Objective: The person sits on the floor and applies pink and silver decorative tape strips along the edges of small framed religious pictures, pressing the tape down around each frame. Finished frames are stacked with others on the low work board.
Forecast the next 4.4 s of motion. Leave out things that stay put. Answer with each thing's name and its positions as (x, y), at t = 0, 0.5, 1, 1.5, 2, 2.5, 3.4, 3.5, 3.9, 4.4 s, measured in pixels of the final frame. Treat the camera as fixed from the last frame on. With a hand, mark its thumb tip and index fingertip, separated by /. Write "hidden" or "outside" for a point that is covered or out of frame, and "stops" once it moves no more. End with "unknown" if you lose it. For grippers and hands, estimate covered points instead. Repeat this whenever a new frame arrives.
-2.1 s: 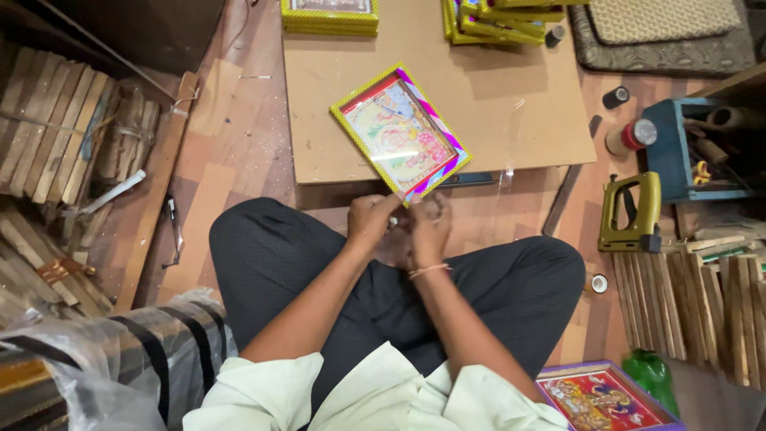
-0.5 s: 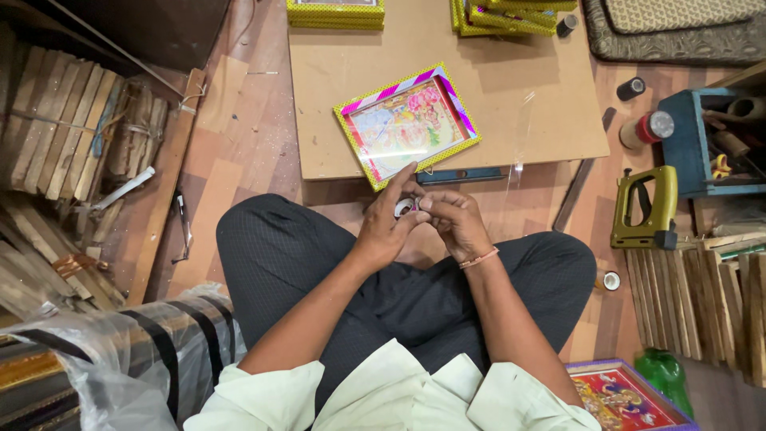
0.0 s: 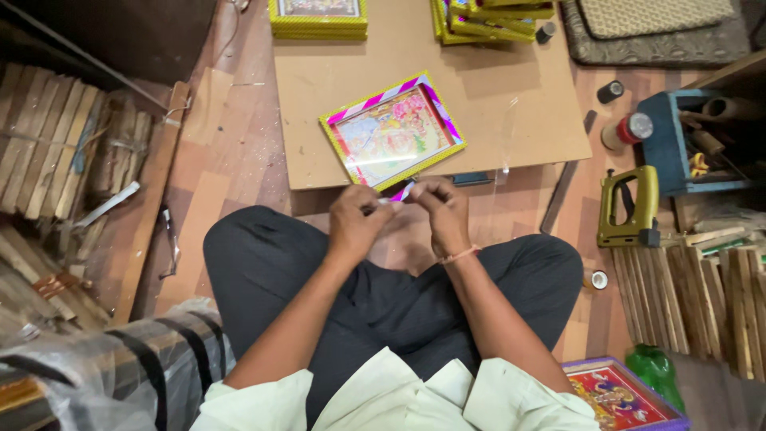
left hand: (395, 207)/(378, 211) (369, 191)/(351, 206) (367, 190)/(353, 207) (368, 192)/(351, 196) (374, 197)/(355, 193) (374, 198)/(357, 195) (376, 191)/(358, 190) (376, 190)/(359, 188) (375, 190)/(358, 187) (376, 191)/(371, 191)
right hand: (417, 192)/(415, 191) (463, 146)/(463, 148) (464, 149)/(463, 149) (464, 146)/(473, 140) (465, 141)/(471, 137) (467, 141)/(471, 138) (391, 186)/(433, 164) (441, 158)/(472, 149) (498, 164)/(517, 159) (397, 200)/(396, 177)

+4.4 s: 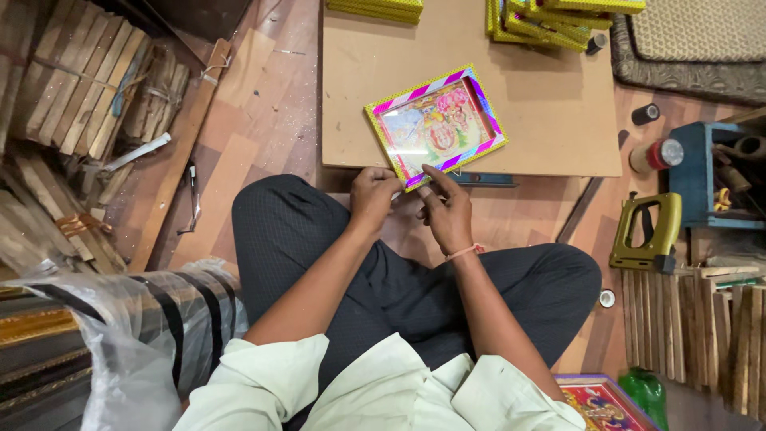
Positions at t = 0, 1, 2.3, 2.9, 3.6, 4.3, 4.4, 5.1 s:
small roll of pink and silver tape: (395, 195) (378, 182) (411, 203) (416, 207) hidden hidden hidden hidden
left hand: (401, 179)/(395, 178) (373, 156)/(375, 160) (422, 209)/(410, 166) (430, 218)/(422, 172) (408, 187)/(385, 197) (404, 191)/(390, 204) stops
right hand: (422, 191)/(424, 168) (481, 172)/(491, 160) (454, 192)/(449, 184) (438, 204)/(431, 203) (477, 166)/(476, 166) (478, 168)/(479, 172) stops

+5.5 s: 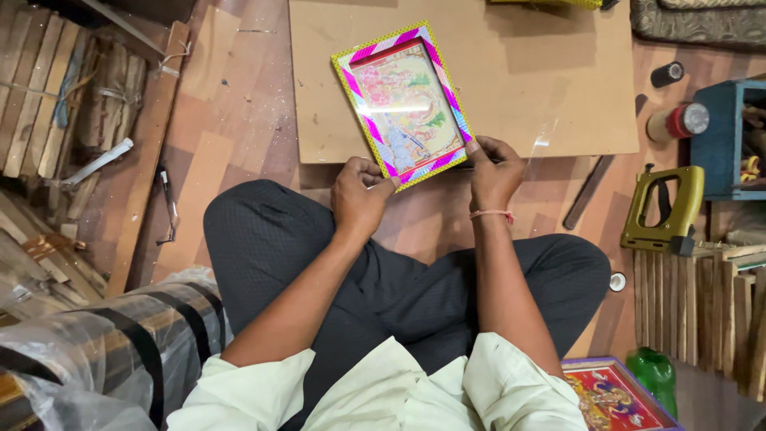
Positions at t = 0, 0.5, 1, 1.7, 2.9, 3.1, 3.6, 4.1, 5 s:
yellow-edged framed picture with pale cream artwork: (403, 107) (402, 107) (406, 103) (406, 103) (408, 104) (409, 104) (410, 100) (420, 98) outside
small roll of pink and silver tape: hidden hidden hidden hidden (386, 184) (383, 183) (387, 183) (390, 182) (402, 178)
left hand: (396, 180)/(377, 173) (394, 180)/(376, 174) (394, 175)/(379, 168) (398, 169)/(383, 164) (389, 167)/(390, 170) (385, 163)/(389, 168) (400, 169)/(393, 179) (397, 152)/(402, 165) (403, 147)/(408, 157)
right hand: (471, 144)/(476, 138) (471, 143)/(475, 139) (444, 149)/(492, 140) (529, 137)/(551, 137) (404, 184)/(407, 161) (405, 183)/(408, 159) (521, 143)/(530, 127) (439, 144)/(434, 143) outside

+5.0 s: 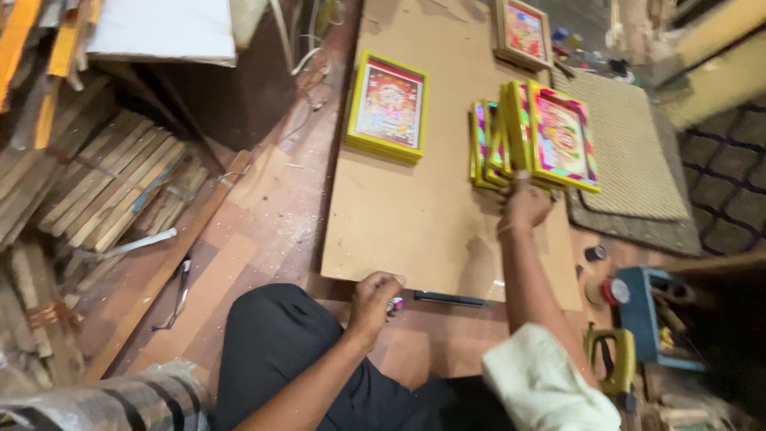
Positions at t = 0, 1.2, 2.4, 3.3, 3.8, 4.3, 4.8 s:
yellow-edged framed picture with pale cream artwork: (560, 136) (562, 184) stops
yellow-edged framed picture with red artwork: (389, 103) (424, 246) (418, 251) stops
small roll of pink and silver tape: (394, 305) (380, 292) (398, 314) hidden hidden hidden hidden
left hand: (399, 279)/(401, 288) (379, 267)/(372, 263) (414, 329)/(414, 281) (387, 297)/(367, 308) (380, 299)/(366, 296) stops
right hand: (523, 165)/(513, 178) (419, 297)/(417, 284) (421, 310)/(413, 306) (477, 268)/(476, 269) (471, 269)/(471, 270) (471, 269)/(470, 270) (472, 267)/(483, 266)

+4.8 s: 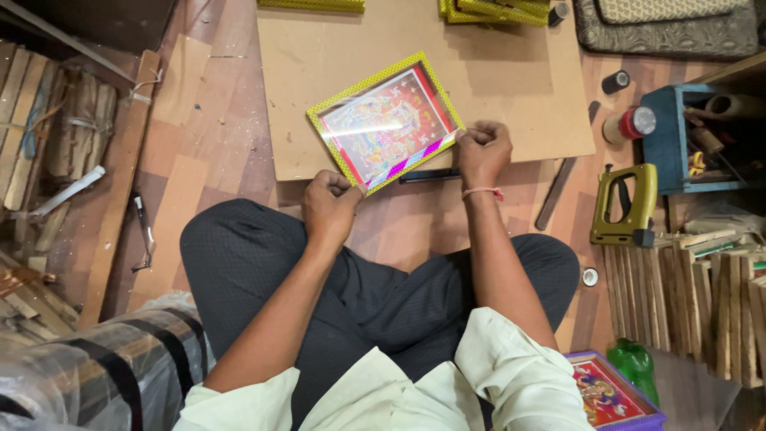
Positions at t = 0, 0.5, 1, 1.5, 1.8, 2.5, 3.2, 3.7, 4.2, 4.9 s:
yellow-edged framed picture with red artwork: (387, 123) (386, 124) (387, 124) (387, 122) (392, 119) (391, 119) (391, 119) (393, 118) (389, 121) (371, 117)
small roll of pink and silver tape: hidden hidden hidden hidden hidden hidden (361, 199) (344, 182) (362, 193) (389, 208)
left hand: (362, 187)/(347, 188) (362, 188)/(347, 187) (362, 187)/(347, 187) (362, 182)/(341, 172) (367, 175)/(345, 166) (366, 177)/(350, 168) (363, 178)/(355, 174) (336, 156)/(338, 159) (339, 106)/(310, 104) (402, 215)/(372, 161)
right hand: (464, 129)/(477, 125) (461, 130)/(467, 125) (463, 130)/(467, 127) (372, 177)/(431, 153) (456, 154)/(487, 146) (397, 187)/(403, 160) (379, 188)/(377, 165) (455, 162)/(464, 146) (382, 195)/(386, 177) (421, 199)/(412, 188)

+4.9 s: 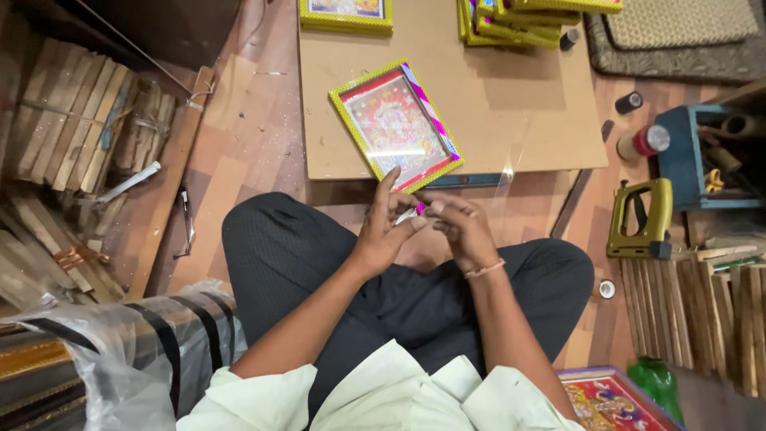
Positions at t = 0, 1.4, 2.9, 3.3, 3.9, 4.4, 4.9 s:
left hand: (422, 220)/(395, 169) (398, 195)/(381, 210) (397, 198)/(382, 200) (396, 199)/(382, 197) (397, 194)/(383, 197) (396, 191)/(379, 187) (389, 191)/(380, 186)
right hand: (440, 207)/(431, 197) (463, 163)/(463, 163) (462, 161)/(464, 156) (462, 160)/(463, 155) (401, 193)/(451, 172) (509, 169)/(521, 169) (410, 205)/(411, 182)

